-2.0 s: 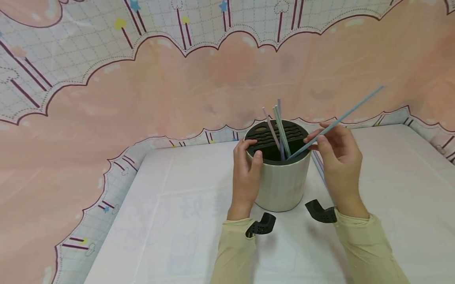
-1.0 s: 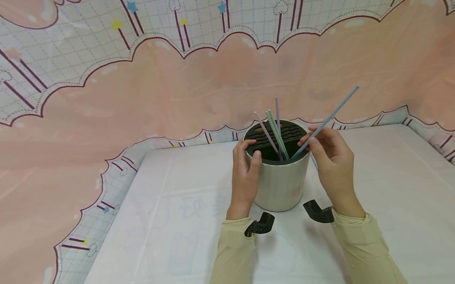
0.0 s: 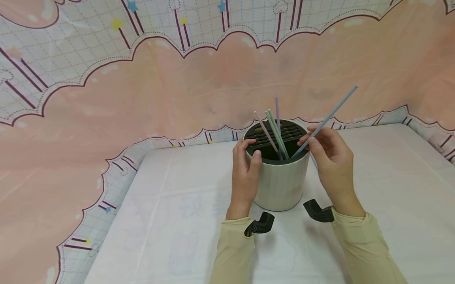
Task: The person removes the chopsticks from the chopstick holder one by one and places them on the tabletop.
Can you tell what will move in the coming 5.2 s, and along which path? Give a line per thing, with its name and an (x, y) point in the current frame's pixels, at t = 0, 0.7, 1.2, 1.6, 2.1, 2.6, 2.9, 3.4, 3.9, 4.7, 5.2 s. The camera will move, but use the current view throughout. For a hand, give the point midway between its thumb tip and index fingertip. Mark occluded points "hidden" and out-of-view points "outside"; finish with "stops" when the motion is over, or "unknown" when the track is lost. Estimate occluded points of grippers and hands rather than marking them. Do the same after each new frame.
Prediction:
blue chopstick: (323, 124) (324, 125) (340, 123) (357, 122) (379, 124) (388, 121) (364, 120) (347, 135) (344, 154) (344, 164) (343, 164)
right hand: (304, 134) (305, 135) (318, 131) (332, 128) (372, 119) (382, 116) (353, 120) (339, 133) (338, 147) (337, 156) (336, 158)

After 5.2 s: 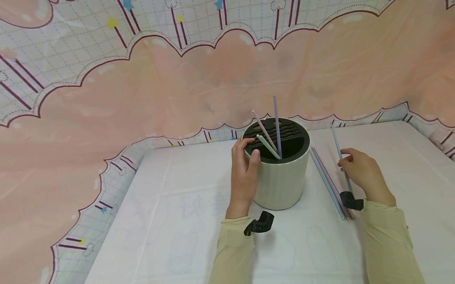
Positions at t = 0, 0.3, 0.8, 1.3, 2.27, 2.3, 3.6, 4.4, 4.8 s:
blue chopstick: (342, 162) (337, 163) (326, 186) (329, 193) stops
green chopstick: (269, 147) (269, 147) (269, 147) (269, 147) (269, 147) (269, 147) (300, 136) (323, 134) (358, 124)
right hand: (336, 156) (331, 158) (309, 167) (311, 154) (281, 139) (279, 140) (289, 146) (307, 137) (338, 127)

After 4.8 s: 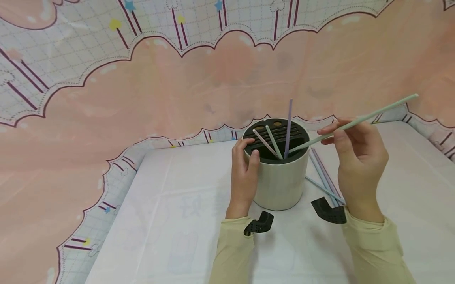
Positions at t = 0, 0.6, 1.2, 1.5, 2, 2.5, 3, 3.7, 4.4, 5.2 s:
green chopstick: (353, 123) (374, 121) (384, 123) (390, 124) (394, 124) (388, 120) (385, 118) (359, 123) (343, 135) (334, 172)
right hand: (332, 126) (369, 115) (393, 116) (401, 115) (405, 114) (388, 114) (375, 113) (344, 123) (333, 132) (324, 161)

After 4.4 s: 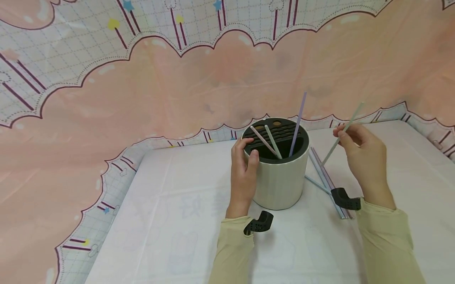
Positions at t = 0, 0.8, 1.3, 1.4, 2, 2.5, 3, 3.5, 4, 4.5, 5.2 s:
green chopstick: (343, 133) (333, 170) (327, 174) stops
purple chopstick: (298, 125) (298, 125) (298, 125) (298, 125) (298, 125) (298, 125) (298, 125) (288, 127) (298, 128) (328, 123) (352, 121)
right hand: (333, 130) (324, 160) (322, 178) (322, 180) (319, 161) (305, 137) (294, 134) (285, 134) (286, 142) (310, 129) (336, 123)

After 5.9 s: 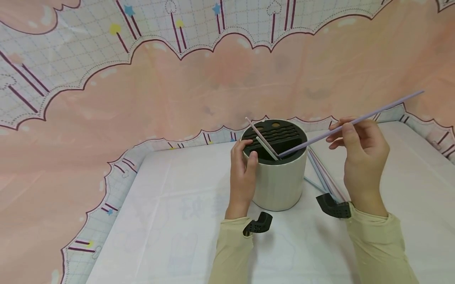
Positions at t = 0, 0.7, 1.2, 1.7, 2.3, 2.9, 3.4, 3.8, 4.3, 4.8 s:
purple chopstick: (351, 124) (338, 120) (343, 120) (386, 124) (359, 120) (340, 148) (338, 160) (332, 172) stops
right hand: (338, 124) (311, 130) (313, 132) (370, 118) (344, 126) (333, 149) (331, 158) (330, 169) (329, 167) (322, 146)

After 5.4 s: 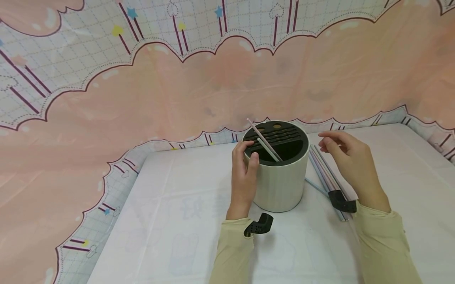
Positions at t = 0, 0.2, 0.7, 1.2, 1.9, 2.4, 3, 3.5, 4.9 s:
right hand: (318, 137) (320, 137) (318, 138) (311, 140) (304, 141) (305, 137) (287, 145) (270, 153) (270, 159)

